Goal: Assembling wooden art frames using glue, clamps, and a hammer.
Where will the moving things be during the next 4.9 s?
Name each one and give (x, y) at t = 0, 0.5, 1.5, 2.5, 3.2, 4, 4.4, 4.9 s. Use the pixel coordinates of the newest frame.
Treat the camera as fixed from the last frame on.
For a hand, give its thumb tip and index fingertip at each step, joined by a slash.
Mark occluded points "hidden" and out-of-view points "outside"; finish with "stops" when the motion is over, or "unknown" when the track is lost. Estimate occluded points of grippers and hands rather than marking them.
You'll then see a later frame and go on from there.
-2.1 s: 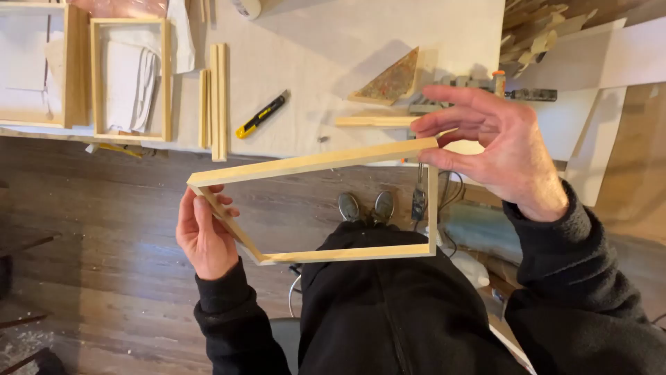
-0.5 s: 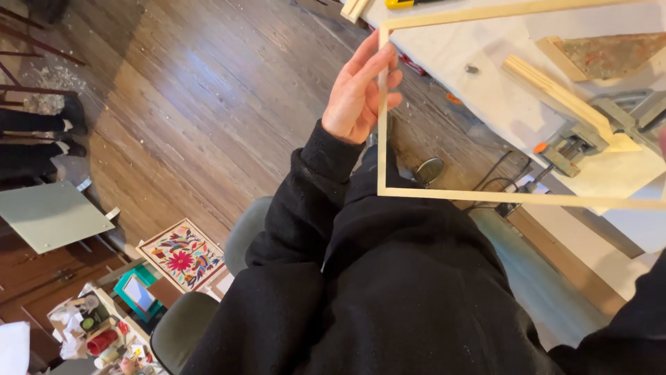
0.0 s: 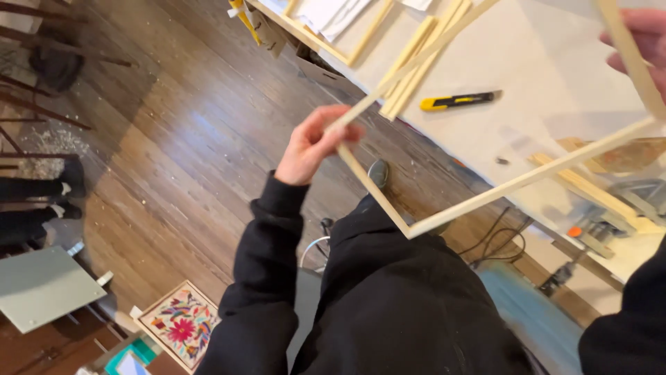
rectangular wooden frame: (494, 99) (374, 41) (364, 15) (343, 9) outside stops
yellow and black utility knife: (459, 101) (459, 101) (459, 101) (459, 101) (459, 101) (425, 84) (538, 235) (613, 270)
left hand: (334, 129)/(344, 112) (277, 98)/(285, 76) (284, 71)/(287, 45) (282, 36)/(280, 28) (394, 87)/(397, 72) (434, 96)/(451, 76) (557, 229)/(566, 194) (585, 220)/(617, 207)
right hand: (634, 22)/(607, 8) (618, 88)/(599, 107) (422, 114)/(422, 89) (344, 70)/(364, 59) (414, 181)/(399, 195) (581, 281)/(576, 271) (578, 246)/(603, 226) (614, 243)/(635, 235)

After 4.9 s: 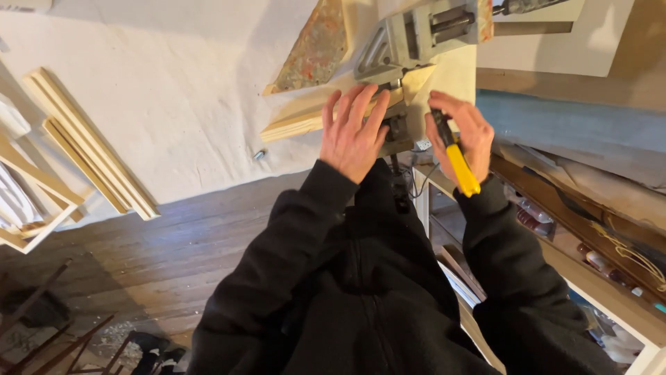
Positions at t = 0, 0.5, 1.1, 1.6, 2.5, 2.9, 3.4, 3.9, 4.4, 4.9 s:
yellow and black utility knife: (454, 151) (442, 138) (445, 123) (448, 131) (446, 132) (452, 123) (499, 122) (356, 185) (211, 177) (199, 162)
long wooden strip: (99, 143) (99, 143) (99, 143) (99, 143) (99, 143) (99, 143) (99, 143) (99, 143) (99, 143) (128, 151)
left hand: (384, 131)/(387, 96) (378, 122)/(383, 94) (381, 118)/(383, 90) (379, 121)/(383, 94) (380, 122)/(384, 94) (378, 123)/(381, 94) (386, 142)/(374, 104) (292, 231)/(300, 226) (192, 253)/(193, 254) (168, 213)/(162, 213)
right hand: (430, 122)/(431, 104) (424, 110)/(424, 89) (421, 108)/(420, 90) (428, 116)/(423, 96) (422, 115)/(419, 95) (428, 113)/(423, 95) (442, 130)/(437, 115) (350, 185)/(336, 177) (215, 196)/(189, 183) (216, 198)/(189, 196)

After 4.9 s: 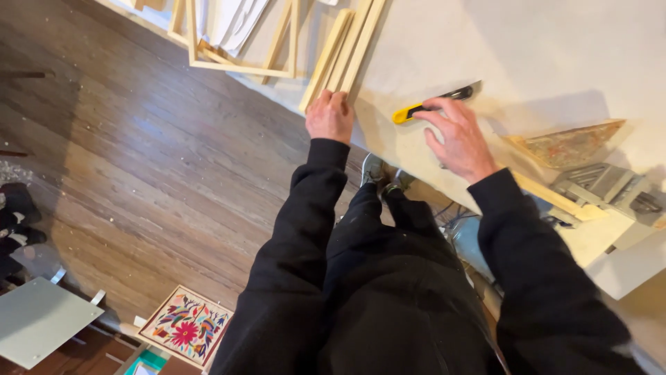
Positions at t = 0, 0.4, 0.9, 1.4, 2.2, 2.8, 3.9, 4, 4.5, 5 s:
yellow and black utility knife: (435, 103) (417, 92) stops
long wooden strip: (364, 44) (401, 81) (276, 100) (250, 54) (387, 25) (394, 50) (388, 57) stops
short wooden strip: (323, 60) (323, 60) (323, 60) (316, 48) (411, 15) (432, 25) (430, 37) stops
left hand: (346, 104)/(347, 100) (363, 151)/(360, 139) (281, 138)/(268, 119) (256, 94)/(239, 67) (375, 72)/(372, 10) (418, 60)/outside (419, 68)/(432, 15) (419, 69)/(430, 15) (418, 70)/(429, 17) (412, 71)/(427, 14)
right hand: (427, 133)/(417, 114) (398, 106)/(396, 93) (327, 75)/(313, 65) (329, 53)/(319, 46) (386, 41)/(398, 33) (436, 15)/(443, 15) (443, 22)/(452, 16) (442, 22)/(452, 16) (441, 22)/(448, 17) (439, 24)/(446, 18)

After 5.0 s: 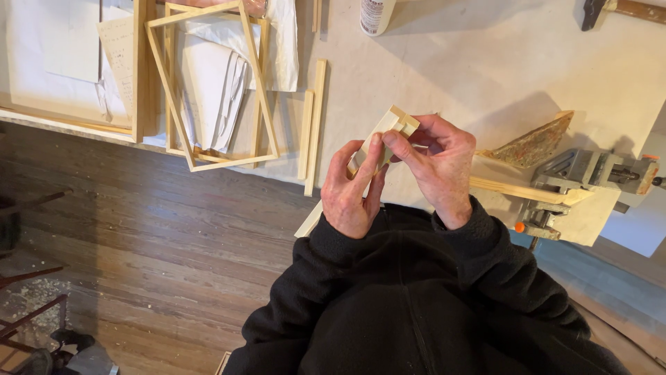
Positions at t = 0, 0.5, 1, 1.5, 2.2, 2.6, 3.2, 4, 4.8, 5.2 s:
long wooden strip: (355, 165) (356, 165) (283, 215) (278, 223) (328, 217) (327, 216) (328, 217) (329, 218) (327, 219) (290, 230)
short wooden strip: (384, 149) (385, 150) (308, 194) (302, 201) (366, 210) (363, 212) (365, 215) (367, 217) (366, 219) (325, 220)
white glue bottle: (377, 14) (377, 14) (377, 14) (452, 33) (581, 94) (548, 97) (550, 99) (555, 102) (581, 69) (430, 44)
left hand: (381, 171)/(378, 136) (381, 170)/(380, 137) (314, 201)/(289, 174) (312, 209)/(288, 182) (372, 219)/(364, 181) (371, 223)/(364, 183) (373, 226)/(368, 186) (374, 227)/(371, 188) (372, 228)/(370, 189) (330, 229)/(322, 193)
right hand: (391, 137)/(395, 125) (391, 136)/(396, 125) (400, 22)/(334, 30) (433, 49)/(432, 39) (651, 117)/(615, 40) (571, 118)/(558, 62) (565, 112)/(574, 61) (566, 114)/(599, 60) (637, 65)/(657, 18) (425, 65)/(411, 36)

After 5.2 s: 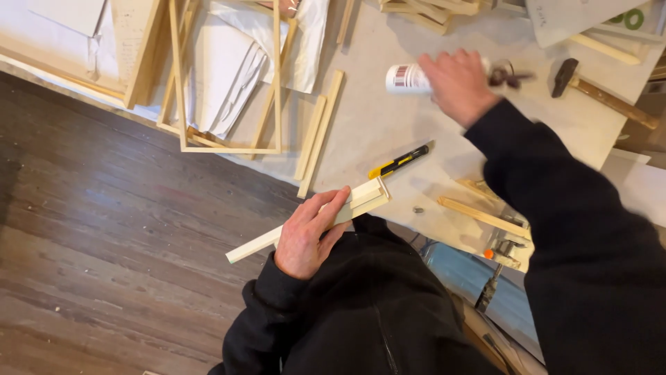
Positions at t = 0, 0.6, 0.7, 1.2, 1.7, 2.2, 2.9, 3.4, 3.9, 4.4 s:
long wooden strip: (306, 220) (295, 217) (300, 215) (372, 243) (446, 304) (477, 341) (471, 339) (469, 338) (473, 339) (477, 341)
short wooden strip: (342, 215) (333, 217) (337, 217) (384, 244) (440, 295) (466, 322) (464, 319) (461, 316) (463, 316) (469, 319)
white glue bottle: (442, 77) (428, 56) stops
left hand: (344, 225)/(346, 187) (331, 227)/(332, 187) (335, 229)/(339, 188) (398, 267)/(420, 229) (464, 330)/(493, 296) (494, 366)/(528, 336) (491, 359)/(524, 332) (493, 357)/(524, 329) (496, 359)/(527, 332) (499, 360)/(532, 333)
right hand: (433, 95)/(427, 67) (383, 97)/(372, 86) (402, 136)/(386, 121) (476, 258)/(461, 235) (553, 335)/(538, 317) (576, 347)/(561, 328) outside/(565, 347) outside/(558, 353) outside/(572, 344) outside/(579, 348)

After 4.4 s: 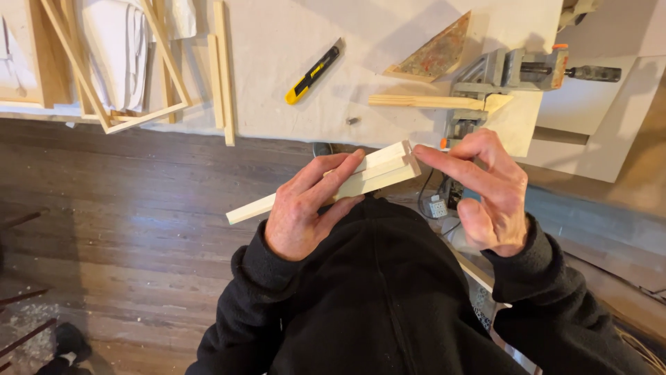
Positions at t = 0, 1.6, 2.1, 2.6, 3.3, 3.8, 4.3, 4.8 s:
long wooden strip: (317, 183) (517, 68) (514, 53) (510, 36) stops
short wooden strip: (363, 183) (418, 117) (408, 113) (415, 106) (422, 103) stops
left hand: (358, 199)/(360, 150) (438, 117)/(467, 91) (440, 104)/(441, 89) (409, 91)/(418, 79) (399, 103)/(423, 70) (314, 92)/(364, 19) (299, 72)/(348, 4) (323, 92)/(364, 22)
right hand: (454, 202)/(426, 149) (530, 22)/(533, 31) unknown

